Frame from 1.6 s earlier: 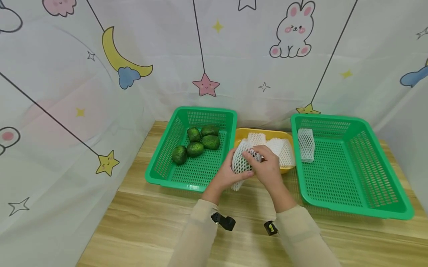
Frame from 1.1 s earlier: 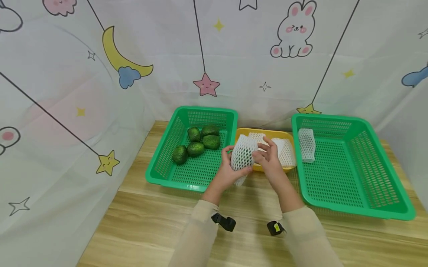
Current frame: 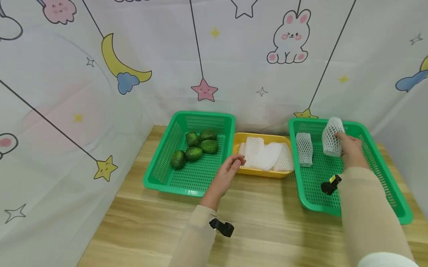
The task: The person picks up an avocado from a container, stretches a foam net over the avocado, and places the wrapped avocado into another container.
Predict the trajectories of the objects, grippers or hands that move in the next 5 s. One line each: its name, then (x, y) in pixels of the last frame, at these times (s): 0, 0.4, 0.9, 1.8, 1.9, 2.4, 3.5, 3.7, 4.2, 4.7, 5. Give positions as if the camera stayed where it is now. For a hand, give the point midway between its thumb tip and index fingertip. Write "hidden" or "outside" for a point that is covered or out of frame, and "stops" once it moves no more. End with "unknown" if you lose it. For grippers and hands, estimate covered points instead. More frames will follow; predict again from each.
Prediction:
avocado in white foam net: (304, 151) (321, 149) stops
green avocado: (178, 159) (178, 159) (178, 159) (178, 159) (178, 159) (178, 159) (180, 153) (191, 134) (234, 148) (254, 168) (259, 178)
left hand: (237, 158) (239, 160) (239, 161) (207, 126) (198, 118) (183, 141) (181, 141) (191, 134) (232, 146) (251, 166) (256, 176)

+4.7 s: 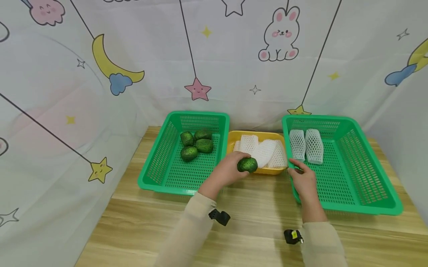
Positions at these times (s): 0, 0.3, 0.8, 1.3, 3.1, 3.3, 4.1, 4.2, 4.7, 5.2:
green avocado: (247, 165) (253, 175) (259, 186) (259, 188) (255, 188) stops
white foam net: (264, 152) (264, 152) (264, 152) (264, 152) (251, 160) (253, 159) (244, 159) (246, 162) (248, 164) (250, 163)
left hand: (245, 164) (251, 173) (256, 185) (256, 186) (242, 159) (230, 156) (238, 159) (240, 161) (245, 163) (246, 166)

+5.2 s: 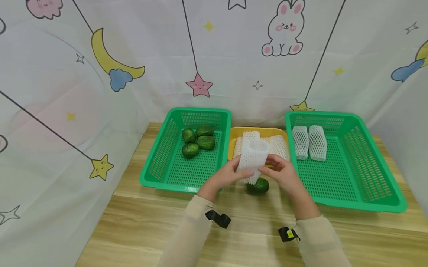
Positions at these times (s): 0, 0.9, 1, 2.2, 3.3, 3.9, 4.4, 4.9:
green avocado: (257, 186) (255, 184) (254, 185) (261, 136) (254, 140) (250, 145) (243, 154) (242, 155)
white foam net: (253, 161) (248, 158) (247, 158) (249, 159) (248, 156) (245, 154) (242, 157) (242, 156)
left hand: (249, 164) (245, 160) (244, 159) (243, 159) (246, 164) (245, 159) (244, 157) (241, 156)
right hand: (254, 161) (250, 179) (249, 182) (258, 132) (252, 134) (248, 139) (241, 148) (243, 147)

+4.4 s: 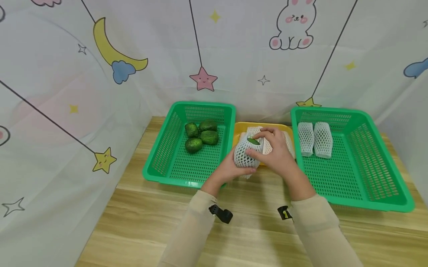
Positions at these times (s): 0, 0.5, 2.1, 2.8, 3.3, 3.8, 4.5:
green avocado: (248, 151) (247, 152) (346, 133) (344, 136) (342, 139) stops
white foam net: (247, 154) (247, 153) (347, 133) (344, 137) (342, 141) stops
left hand: (249, 154) (245, 152) (243, 148) (245, 153) (242, 151) (195, 115) (193, 146)
right hand: (246, 145) (248, 144) (345, 130) unknown

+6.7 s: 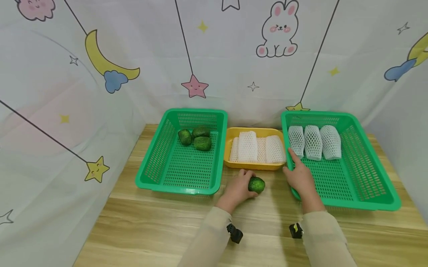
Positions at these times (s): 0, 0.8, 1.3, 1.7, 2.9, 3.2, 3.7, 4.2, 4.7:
green avocado: (256, 185) (255, 185) (255, 185) (255, 185) (255, 185) (255, 185) (255, 185) (251, 184) (259, 128)
white foam net: (275, 149) (275, 149) (275, 149) (272, 143) (252, 154) (246, 157) (241, 153) (237, 153) (238, 152)
left hand: (252, 184) (249, 172) (227, 161) (228, 161) unknown
right hand: (283, 156) (283, 156) (275, 149) (265, 145) unknown

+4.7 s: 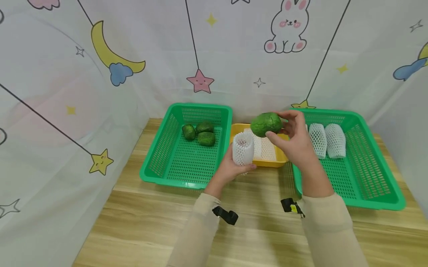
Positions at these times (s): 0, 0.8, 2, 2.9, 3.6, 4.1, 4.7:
green avocado: (266, 125) (252, 138) (245, 150) (248, 148) (264, 139) (311, 143) (306, 159)
white foam net: (243, 149) (246, 150) (246, 150) (250, 146) (265, 137) (311, 142) (306, 159)
right hand: (267, 128) (248, 136) (242, 148) (249, 137) (269, 132) (307, 140) (305, 153)

